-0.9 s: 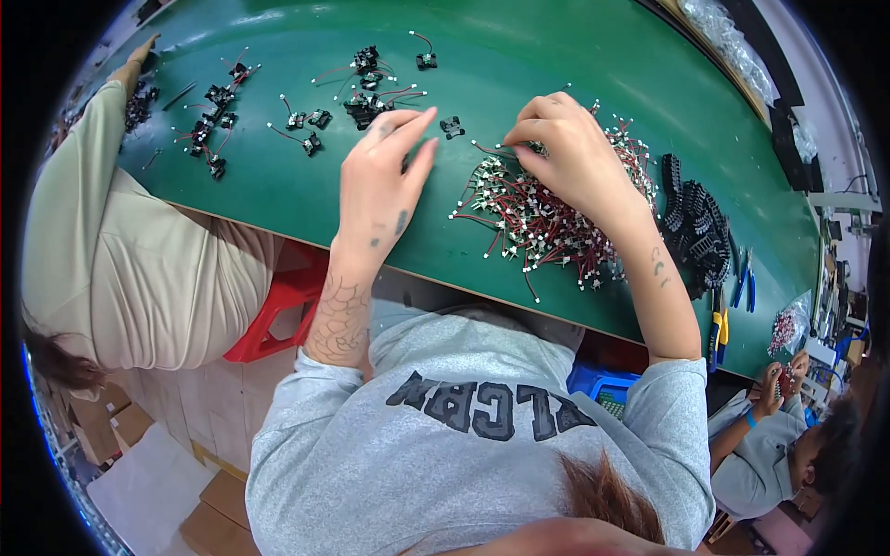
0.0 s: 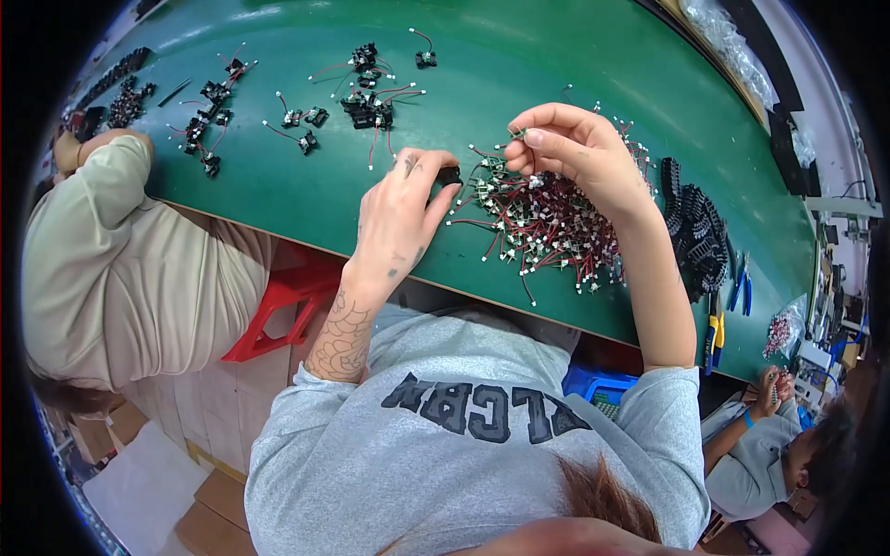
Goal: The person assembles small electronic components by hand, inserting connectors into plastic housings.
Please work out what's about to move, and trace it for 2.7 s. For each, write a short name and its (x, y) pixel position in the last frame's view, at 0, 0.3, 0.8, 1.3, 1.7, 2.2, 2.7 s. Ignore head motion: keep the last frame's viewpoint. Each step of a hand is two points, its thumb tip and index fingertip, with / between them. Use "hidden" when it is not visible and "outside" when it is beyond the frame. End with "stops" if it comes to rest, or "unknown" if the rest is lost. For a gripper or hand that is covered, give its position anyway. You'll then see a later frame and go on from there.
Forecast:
small black plastic housing: (449, 175) (448, 175) (457, 166) (460, 172) (461, 179) (464, 189) hidden
small green circuit board with wired connector: (519, 135) (512, 127) (485, 148) (472, 164) (476, 174) (466, 186) hidden
left hand: (449, 189)/(447, 165) (446, 189)/(447, 165) (459, 182)/(460, 156) (464, 193)/(463, 159) (467, 199)/(468, 163) (466, 206)/(473, 180) (457, 192)/(468, 181)
right hand: (527, 143)/(511, 129) (520, 135)/(504, 126) (505, 153)/(495, 142) (488, 172)/(480, 160) (492, 179)/(492, 173) (490, 190)/(491, 187) (485, 201)/(477, 185)

